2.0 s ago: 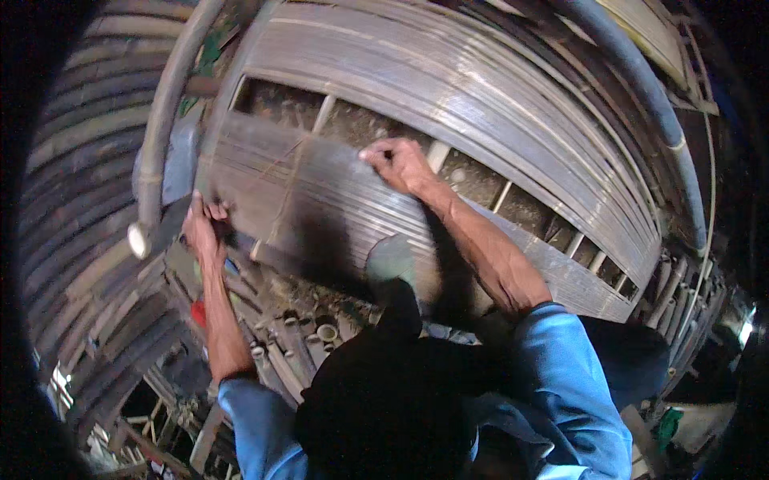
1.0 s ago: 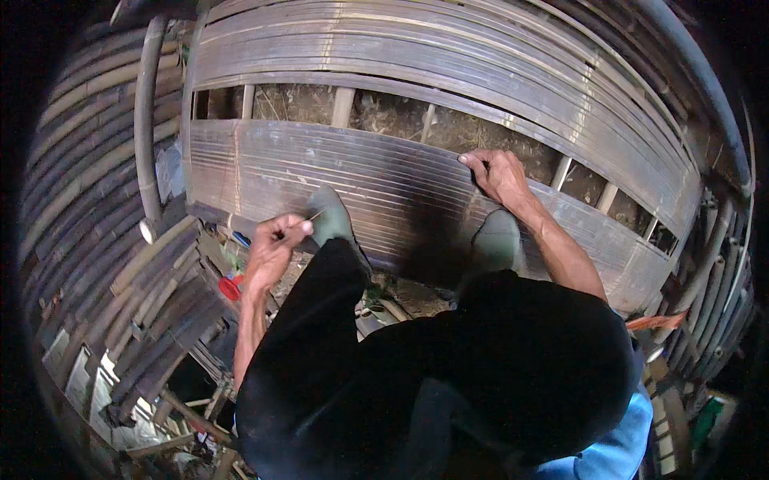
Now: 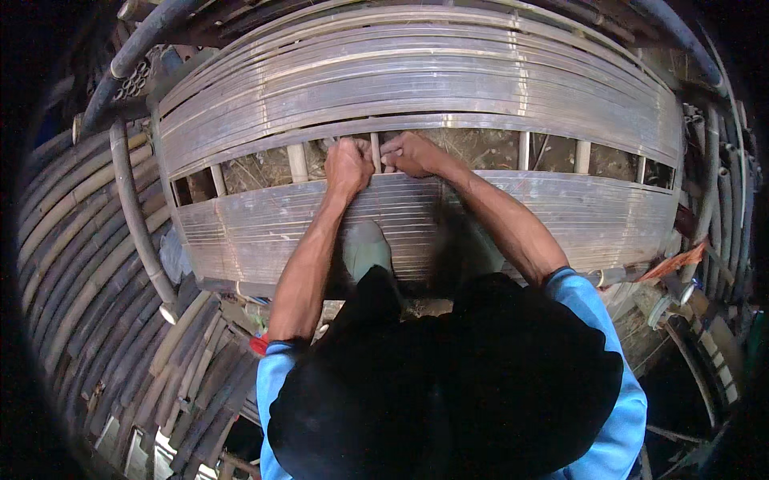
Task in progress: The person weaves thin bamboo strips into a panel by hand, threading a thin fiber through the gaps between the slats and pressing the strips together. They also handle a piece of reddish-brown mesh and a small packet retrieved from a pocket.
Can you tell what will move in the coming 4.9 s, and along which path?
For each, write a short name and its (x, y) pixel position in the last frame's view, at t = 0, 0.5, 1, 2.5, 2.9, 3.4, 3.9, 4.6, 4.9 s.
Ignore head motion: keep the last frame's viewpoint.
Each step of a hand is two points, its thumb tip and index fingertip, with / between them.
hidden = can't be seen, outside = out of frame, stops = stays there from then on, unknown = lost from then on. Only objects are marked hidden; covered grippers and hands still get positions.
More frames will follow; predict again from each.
thin orange fiber strand: hidden hidden (332, 150) (351, 174) hidden hidden hidden hidden hidden
left hand: (364, 153)/(365, 151) (323, 157)/(331, 122) (240, 198)/(229, 178) (364, 192)/(353, 188) (346, 193)/(342, 193) (279, 268)/(299, 285) (257, 299)/(284, 319) (244, 257)/(269, 279) (254, 295)/(278, 319)
right hand: (383, 159)/(381, 162) (425, 154)/(417, 159) (441, 99)/(436, 96) (413, 168)/(397, 139) (400, 173)/(382, 156) (397, 171)/(389, 165) (394, 174)/(388, 167) (385, 177)/(395, 165) (391, 173)/(406, 175)

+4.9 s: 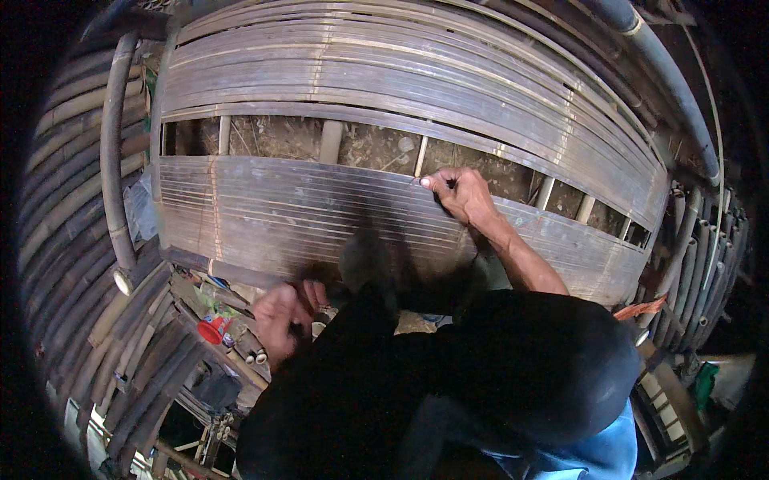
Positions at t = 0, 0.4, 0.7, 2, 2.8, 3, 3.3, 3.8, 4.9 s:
thin orange fiber strand: hidden hidden hidden hidden (311, 308) (280, 305) (226, 301) hidden hidden
left hand: (272, 285)/(293, 318) (285, 297)/(302, 330) (312, 298)/(314, 323) (387, 246)/(379, 243) (300, 312)/(311, 319) (259, 310)/(278, 325) (163, 322)/(174, 331) (122, 263)/(126, 259) (478, 230)/(481, 224)
right hand: (426, 182)/(436, 188) (392, 229)/(393, 214) (388, 229)/(399, 230) (459, 179)/(471, 183) (458, 178)/(465, 177) (457, 178)/(464, 178) (471, 187)/(475, 186) (563, 198)/(566, 198) (545, 193)/(541, 186)

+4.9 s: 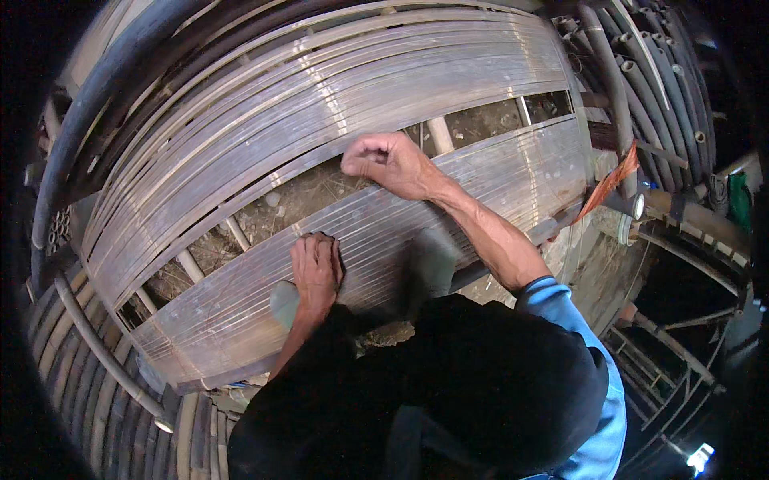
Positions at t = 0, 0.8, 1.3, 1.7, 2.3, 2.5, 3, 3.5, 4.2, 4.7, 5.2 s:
thin orange fiber strand: hidden hidden hidden hidden hidden (365, 175) (299, 201) (231, 287) hidden hidden hidden
left hand: (339, 245)/(333, 240) (199, 254)/(209, 261) (289, 184)/(294, 172) (357, 163)/(356, 164) (372, 181)/(355, 134) (351, 188)/(344, 170) (237, 237)/(228, 245) (132, 402)/(135, 394) (170, 360)/(146, 345) (320, 276)/(316, 275) (203, 376)/(228, 387)
right hand: (353, 172)/(351, 167) (426, 158)/(429, 150) (393, 158)/(386, 148) (380, 165)/(379, 167) (390, 180)/(378, 180) (392, 162)/(394, 165) (364, 170)/(363, 168) (358, 171)/(360, 171) (390, 165)/(391, 172) (394, 166)/(389, 163) (376, 168)/(380, 162)

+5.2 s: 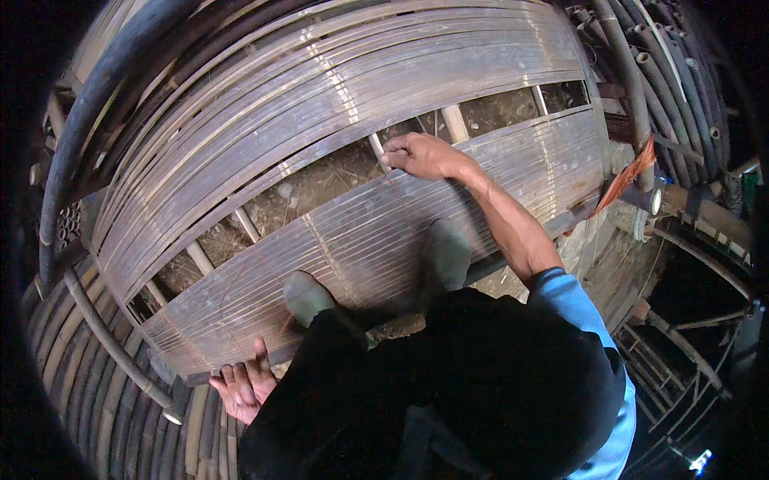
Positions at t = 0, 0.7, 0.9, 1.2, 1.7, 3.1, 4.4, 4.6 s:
thin orange fiber strand: hidden hidden (232, 313) (227, 298) hidden hidden hidden hidden
left hand: (211, 369)/(236, 380) (227, 364)/(245, 387) (228, 349)/(240, 365) (225, 329)/(233, 347) (163, 231)/(163, 244) (537, 113)/(540, 120) (509, 103)/(511, 109) (509, 104)/(510, 111)
right hand: (386, 159)/(391, 153) (376, 238)/(380, 226) (445, 155)/(434, 146) (465, 146)/(459, 141) (535, 137)/(547, 122) (596, 90)/(586, 77) (528, 110)/(520, 106) (535, 101)/(533, 102)

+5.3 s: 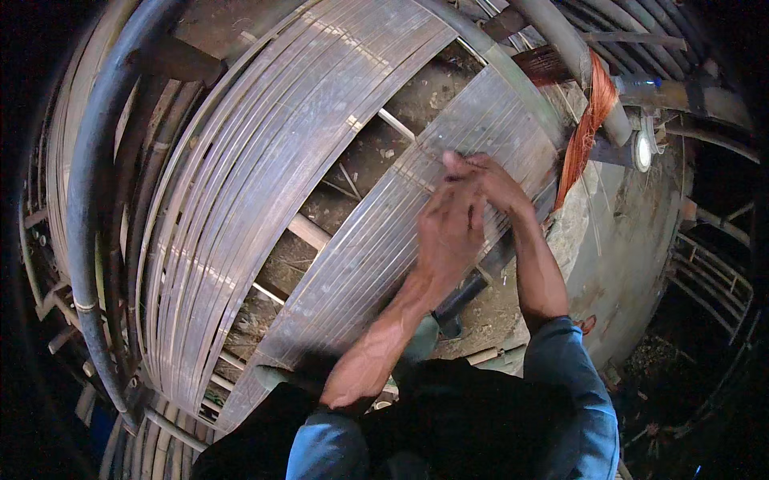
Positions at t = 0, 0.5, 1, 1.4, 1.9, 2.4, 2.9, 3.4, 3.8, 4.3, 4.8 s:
reddish-brown mesh cloth: (589, 124) (589, 124) (589, 124) (589, 124) (586, 127) (578, 140) (579, 148) (500, 169) (489, 184) (484, 181) (504, 195)
left hand: (475, 201)/(473, 173) (396, 139)/(398, 136) (406, 147)/(403, 160) (408, 147)/(404, 158) (357, 182)/(357, 175) (387, 224)/(392, 216) (429, 240)/(429, 230) (455, 230)/(456, 207) (438, 216)/(435, 198) (454, 224)/(458, 216) (443, 226)/(448, 216)
right hand: (449, 164)/(450, 181) (458, 158)/(465, 181) (483, 101)/(476, 126) (430, 168)/(449, 193) (566, 168)/(577, 175) (572, 172)/(591, 167) (562, 186)/(568, 184) (490, 201)/(484, 189) (520, 205)/(514, 203) (467, 241)/(468, 218) (491, 245)/(491, 226)

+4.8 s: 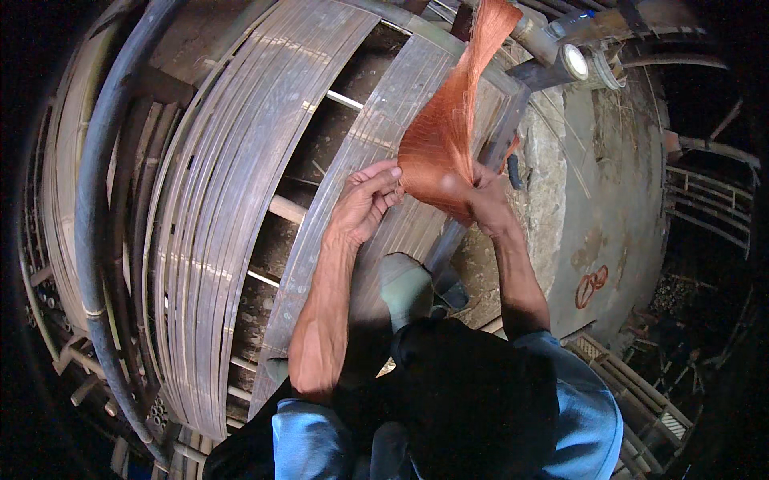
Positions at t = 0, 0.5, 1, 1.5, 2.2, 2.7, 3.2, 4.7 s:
reddish-brown mesh cloth: (445, 130) (443, 124) (448, 125) (447, 121) (466, 69) (501, 101) (499, 135) (528, 103)
thin orange fiber strand: hidden hidden hidden hidden (408, 114) (166, 118) (167, 313) (98, 222)
left hand: (397, 171)/(402, 164) (398, 174)/(399, 172) (392, 169)/(400, 172) (365, 158)/(371, 161) (381, 121)/(396, 127) (91, 143)/(101, 141) (96, 269)/(101, 261) (182, 289)/(186, 277)
right hand: (447, 176)/(444, 162) (456, 160)/(446, 146) (441, 176)/(438, 165) (452, 165)/(446, 156) (404, 174)/(445, 87) (511, 102)/(524, 65) (527, 113)/(567, 90) (404, 211)/(415, 206)

